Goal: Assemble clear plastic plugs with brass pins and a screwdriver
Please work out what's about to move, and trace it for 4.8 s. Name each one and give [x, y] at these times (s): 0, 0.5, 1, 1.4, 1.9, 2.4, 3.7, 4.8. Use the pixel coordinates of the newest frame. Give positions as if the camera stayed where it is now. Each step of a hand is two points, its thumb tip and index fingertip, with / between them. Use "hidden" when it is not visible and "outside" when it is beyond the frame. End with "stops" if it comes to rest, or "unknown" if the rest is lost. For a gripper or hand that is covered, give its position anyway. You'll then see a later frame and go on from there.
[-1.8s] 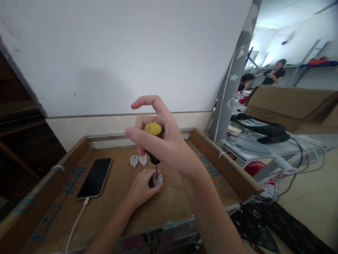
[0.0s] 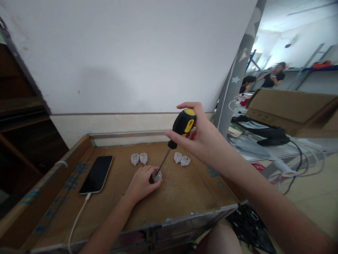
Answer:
black and yellow screwdriver: [173, 143] [177, 141] [185, 133] [197, 127] [189, 154] [183, 174] [187, 178] [187, 178]
clear plastic plug half: [157, 176] [157, 175] [157, 177] [157, 177] [157, 177] [157, 177] [166, 162] [168, 161]
small metal screw: hidden hidden [150, 168] [149, 161] [146, 165] hidden [150, 173] [150, 173]
left hand: [160, 179]/[159, 171] [160, 180]/[159, 171] [154, 170]/[156, 166] [149, 168]/[150, 162] [146, 168]/[147, 164] [152, 174]/[153, 165] [140, 163]/[138, 157] [110, 162]/[100, 153]
right hand: [169, 133]/[177, 109] [177, 130]/[182, 110] [185, 121]/[196, 97] [201, 115]/[220, 89] [192, 158]/[211, 151] [180, 184]/[178, 175] [162, 162]/[161, 158] [165, 158]/[163, 155]

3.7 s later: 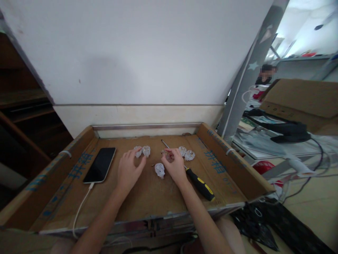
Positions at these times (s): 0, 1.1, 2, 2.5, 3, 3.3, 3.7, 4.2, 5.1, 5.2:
left hand: [142, 157]/[140, 150] [113, 154]/[103, 144] unknown
right hand: [165, 156]/[164, 152] [168, 152]/[166, 149] [169, 152]/[167, 150] [169, 152]/[167, 150] [169, 152]/[167, 149] [169, 152]/[167, 149] [169, 153]/[167, 150] [167, 152]/[167, 153] [173, 148]/[173, 152] [174, 149]/[173, 152]

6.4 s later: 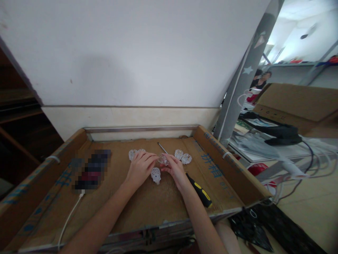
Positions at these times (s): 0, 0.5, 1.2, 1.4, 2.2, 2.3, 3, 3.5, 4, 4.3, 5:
clear plastic plug half: [163, 160] [162, 160] [164, 154] [162, 157] [161, 158] [160, 157] [160, 158] [170, 153] [167, 152] [164, 155] [161, 157]
brass pin: hidden hidden hidden hidden hidden hidden hidden [162, 161] [157, 154] [161, 156] hidden
left hand: [154, 161]/[159, 159] [156, 160]/[160, 152] [153, 155]/[154, 154] [154, 158]/[156, 156] [152, 160]/[156, 157] [153, 160]/[157, 157] [154, 160]/[159, 158] [159, 162]/[161, 159] [156, 155]/[156, 156] [159, 158]/[161, 157] [157, 157]/[161, 151]
right hand: [164, 155]/[162, 155] [164, 155]/[162, 155] [166, 155]/[165, 150] [163, 156]/[163, 151] [161, 158]/[160, 153] [161, 158]/[160, 153] [161, 158]/[161, 152] [170, 153]/[173, 148] [167, 154]/[170, 149] [162, 158]/[165, 149] [159, 161]/[161, 151]

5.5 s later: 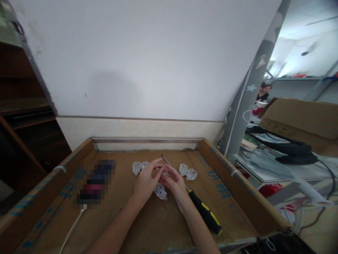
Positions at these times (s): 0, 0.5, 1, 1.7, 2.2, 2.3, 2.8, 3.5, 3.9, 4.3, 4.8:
white plastic plug half: [161, 191] [161, 191] [161, 191] [161, 191] [161, 191] [159, 190] [158, 186] [163, 184] [156, 178] [155, 179] [154, 176]
clear plastic plug half: [164, 174] [164, 173] [165, 173] [168, 175] [171, 173] [172, 172] [169, 173] [170, 171] [158, 179] stops
left hand: [161, 169]/[162, 160] [163, 170]/[164, 161] [163, 171]/[165, 161] [164, 170]/[167, 168] [165, 178]/[166, 166] [165, 190]/[165, 173] [160, 195]/[158, 180] [161, 193]/[161, 176] [155, 187]/[157, 172] [156, 187]/[157, 173] [154, 178]/[156, 173]
right hand: [163, 175]/[165, 165] [164, 174]/[165, 165] [163, 175]/[165, 165] [170, 170]/[166, 167] [173, 170]/[170, 170] [175, 168]/[172, 169] [173, 171]/[171, 168] [172, 170]/[171, 167] [163, 181]/[160, 174] [161, 182]/[157, 174] [159, 183]/[156, 174]

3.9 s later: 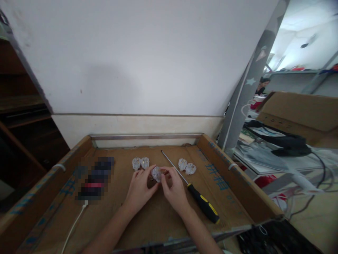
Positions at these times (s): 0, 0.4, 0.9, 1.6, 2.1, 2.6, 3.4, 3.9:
black and yellow screwdriver: [191, 188] [191, 188] [191, 188] [191, 188] [191, 188] [191, 188] [235, 210] hidden
white plastic plug half: [156, 174] [156, 174] [154, 171] [157, 171] [156, 171] [156, 169] [143, 165] [144, 168]
clear plastic plug half: [158, 174] [157, 176] [156, 174] [157, 176] [156, 175] [156, 172] [144, 166] [146, 168]
left hand: [156, 181]/[157, 167] [156, 182]/[157, 168] [154, 173]/[156, 169] [155, 174]/[157, 172] [154, 173]/[157, 172] [153, 171]/[154, 169] [138, 164]/[139, 158] [141, 165]/[142, 160]
right hand: [163, 176]/[160, 170] [161, 177]/[157, 170] [159, 178]/[157, 169] [160, 174]/[159, 170] [159, 174]/[157, 172] [163, 180]/[165, 166] outside/[293, 232] unknown

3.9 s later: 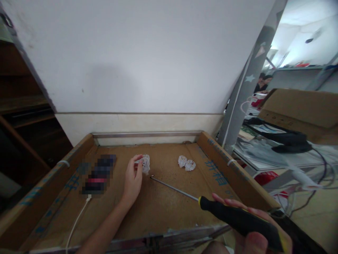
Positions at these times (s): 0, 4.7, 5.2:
white plastic plug half: [145, 164] [157, 180] [157, 180]
clear plastic plug half: [146, 164] [157, 178] [157, 178]
left hand: [141, 161]/[142, 157] [161, 186]/[159, 174] [161, 186]/[160, 174]

